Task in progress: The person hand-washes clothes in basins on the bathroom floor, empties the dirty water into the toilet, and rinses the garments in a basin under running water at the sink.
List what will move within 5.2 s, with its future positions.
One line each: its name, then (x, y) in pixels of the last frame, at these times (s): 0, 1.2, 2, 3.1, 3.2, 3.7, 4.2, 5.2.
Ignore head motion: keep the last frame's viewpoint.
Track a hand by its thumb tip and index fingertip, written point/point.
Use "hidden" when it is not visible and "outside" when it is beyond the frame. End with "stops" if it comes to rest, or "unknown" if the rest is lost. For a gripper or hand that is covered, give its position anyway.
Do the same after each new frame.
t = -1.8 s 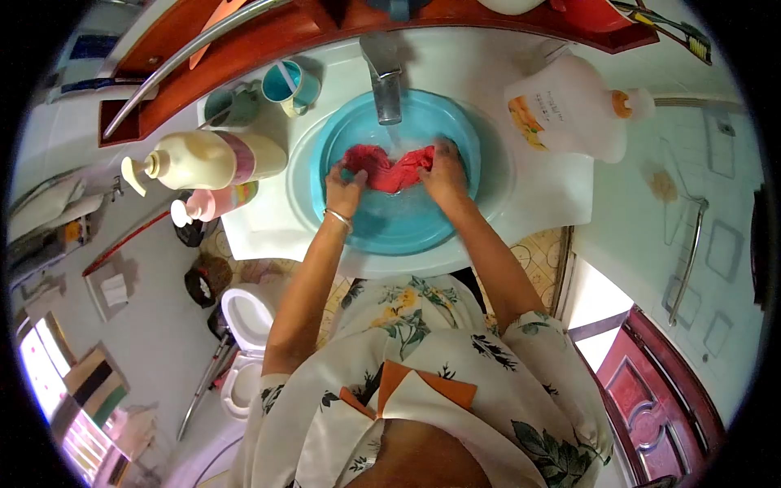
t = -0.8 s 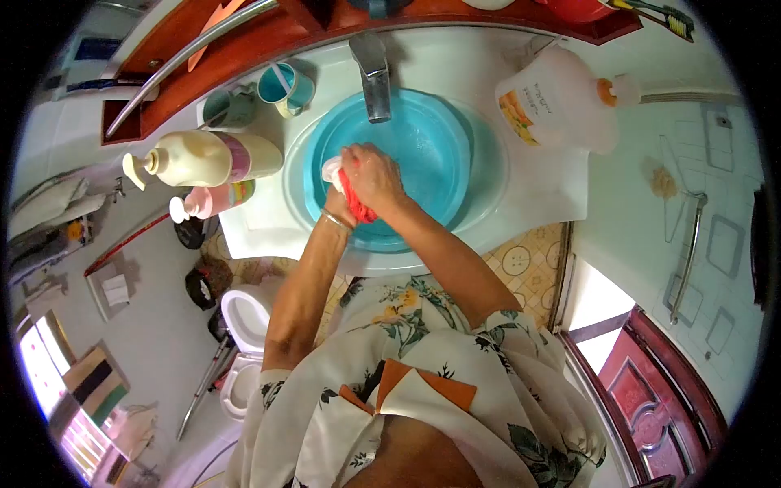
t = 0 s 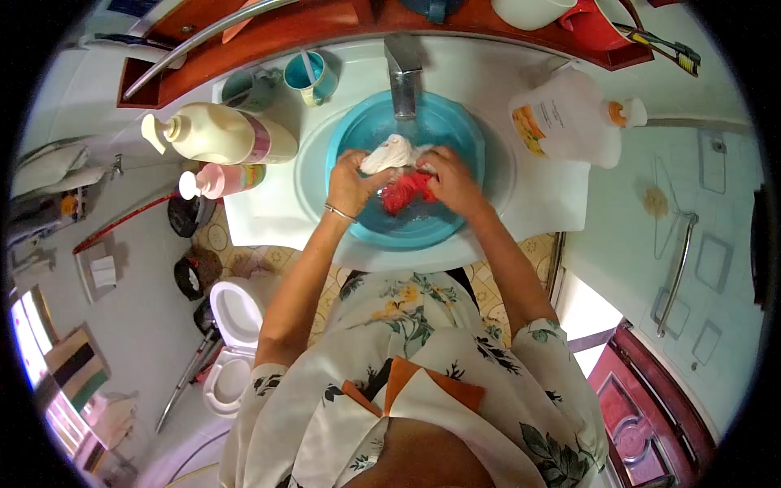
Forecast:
small red garment: (406, 190) (409, 187) (400, 187) (387, 158) (386, 156) (401, 183) (387, 175) (375, 155)
small white garment: (392, 154) (365, 176) (397, 137) (392, 185) (395, 186) (375, 203) (349, 226) (371, 212)
left hand: (391, 172)/(374, 165) (382, 170)/(379, 149) (351, 132)/(367, 134) (380, 171)/(384, 171) (378, 173)/(382, 172) (368, 163)/(389, 165) (363, 165)/(376, 158) (398, 200)/(393, 184)
right hand: (432, 172)/(424, 159) (331, 211)/(327, 201) (418, 150)/(432, 136) (400, 153)/(405, 142) (401, 158)/(402, 143) (361, 196)/(365, 188) (333, 195)/(347, 191) (414, 171)/(420, 145)

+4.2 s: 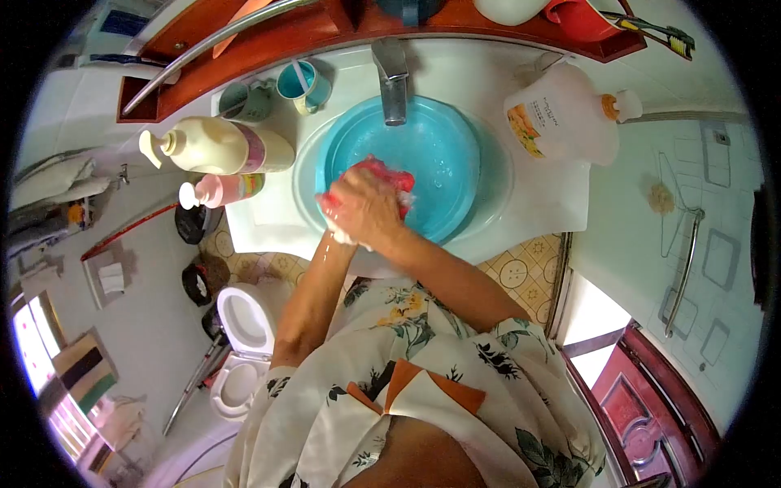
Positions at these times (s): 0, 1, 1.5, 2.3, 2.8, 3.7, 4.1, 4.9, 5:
small red garment: (381, 181) (373, 160) (357, 179) (394, 166) (397, 170) (363, 177) (396, 177) (375, 201) (379, 187)
small white garment: (344, 232) (365, 218) (376, 211) (403, 193) (407, 199) hidden hidden hidden hidden
left hand: (357, 171)/(371, 164) (396, 205)/(392, 189) (358, 179)/(370, 166) (379, 172)/(367, 161) (390, 168)/(376, 143) (373, 175)/(378, 160) (366, 169)/(372, 170) (363, 164)/(378, 168) (357, 161)/(380, 166)
right hand: (325, 202)/(339, 198) (412, 176)/(417, 149) (328, 241)/(326, 226) (427, 168)/(431, 150) (420, 177)/(427, 160) (329, 198)/(337, 194) (424, 163)/(430, 149) (373, 180)/(373, 175) (343, 204)/(341, 196)

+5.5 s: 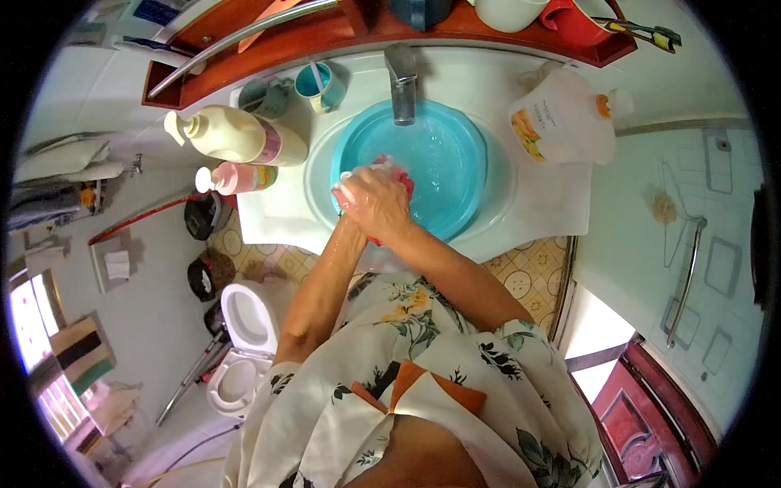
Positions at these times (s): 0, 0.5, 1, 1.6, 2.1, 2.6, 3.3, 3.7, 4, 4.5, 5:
small white garment: (366, 177) (397, 172) (386, 172) (370, 174) (394, 174) stops
left hand: (361, 162)/(382, 165) (378, 169)/(378, 169) (395, 194)/(388, 179) (371, 169)/(391, 165) (387, 169)/(397, 177) (371, 165)/(376, 170) (372, 168)/(376, 171) (384, 179)/(367, 166) (388, 184)/(367, 157) (388, 190)/(373, 169) (388, 192)/(375, 175)
right hand: (339, 195)/(348, 183) (426, 155)/(435, 160) (413, 184)/(417, 167) (333, 228)/(330, 213) (407, 149)/(412, 153) (396, 102)/(401, 67) (420, 130)/(433, 106) (410, 178)/(417, 167) (422, 106)/(417, 86) (387, 105)/(382, 68) (411, 76)/(410, 68)

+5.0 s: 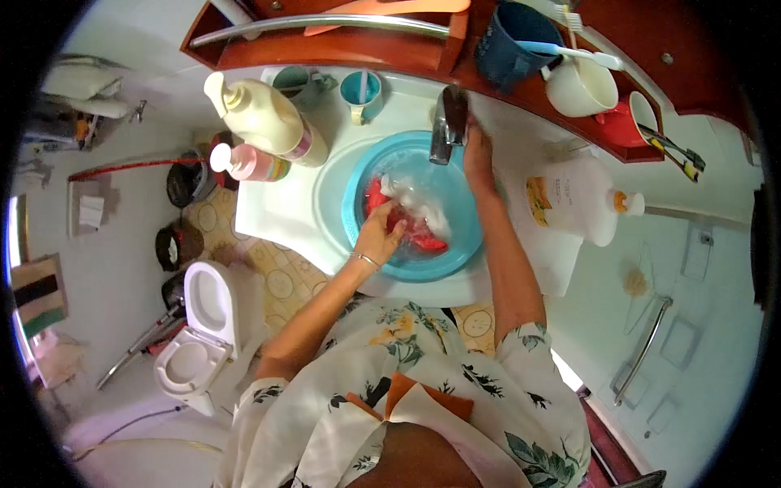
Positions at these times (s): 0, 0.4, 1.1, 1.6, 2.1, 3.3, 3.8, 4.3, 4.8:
small red garment: (406, 226) (401, 222) (396, 212) (412, 216) (407, 225) (412, 230) (430, 232) stops
small white garment: (417, 206) (414, 200) (408, 190) (413, 185) (396, 206) hidden (424, 200) (422, 191) (395, 199)
left hand: (403, 222)/(393, 202) (400, 225)/(394, 205) (403, 217)/(393, 194) (407, 208)/(396, 195) (401, 202)/(409, 192) (396, 207)/(389, 204) (429, 195)/(419, 192) (412, 166)/(402, 167) (388, 172)/(410, 179)
right hand: (458, 119)/(456, 109) (432, 154)/(435, 124) (411, 215)/(414, 183) (426, 216)/(430, 203) (354, 250)/(353, 235) (421, 212)/(431, 199) (417, 206)/(424, 181) (432, 195)/(436, 185) (362, 212)/(367, 205)

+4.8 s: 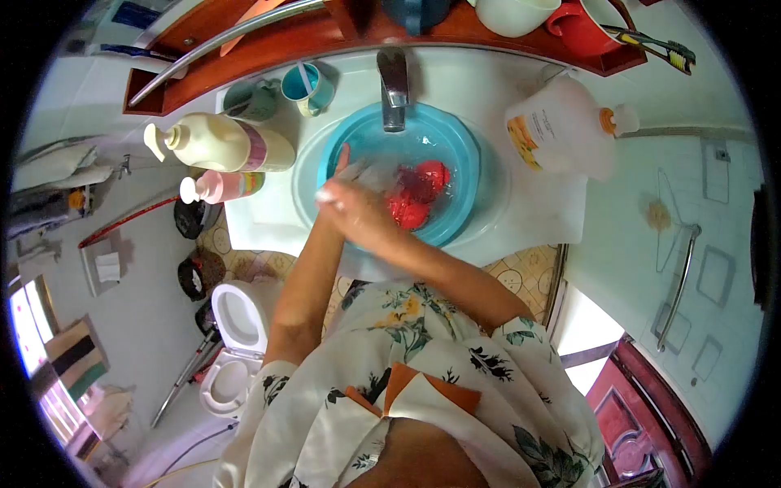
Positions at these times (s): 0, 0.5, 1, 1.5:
small red garment: (415, 196) (415, 196) (395, 212) (356, 221)
small white garment: (364, 179) (369, 187) (381, 153) hidden
left hand: (353, 154)/(380, 155) (356, 155)/(375, 155) (365, 178)/(360, 168) (372, 182)/(391, 190)
right hand: (325, 202)/(331, 194) (357, 147)/(374, 157) (401, 195)/(420, 174) (321, 186)/(331, 188)

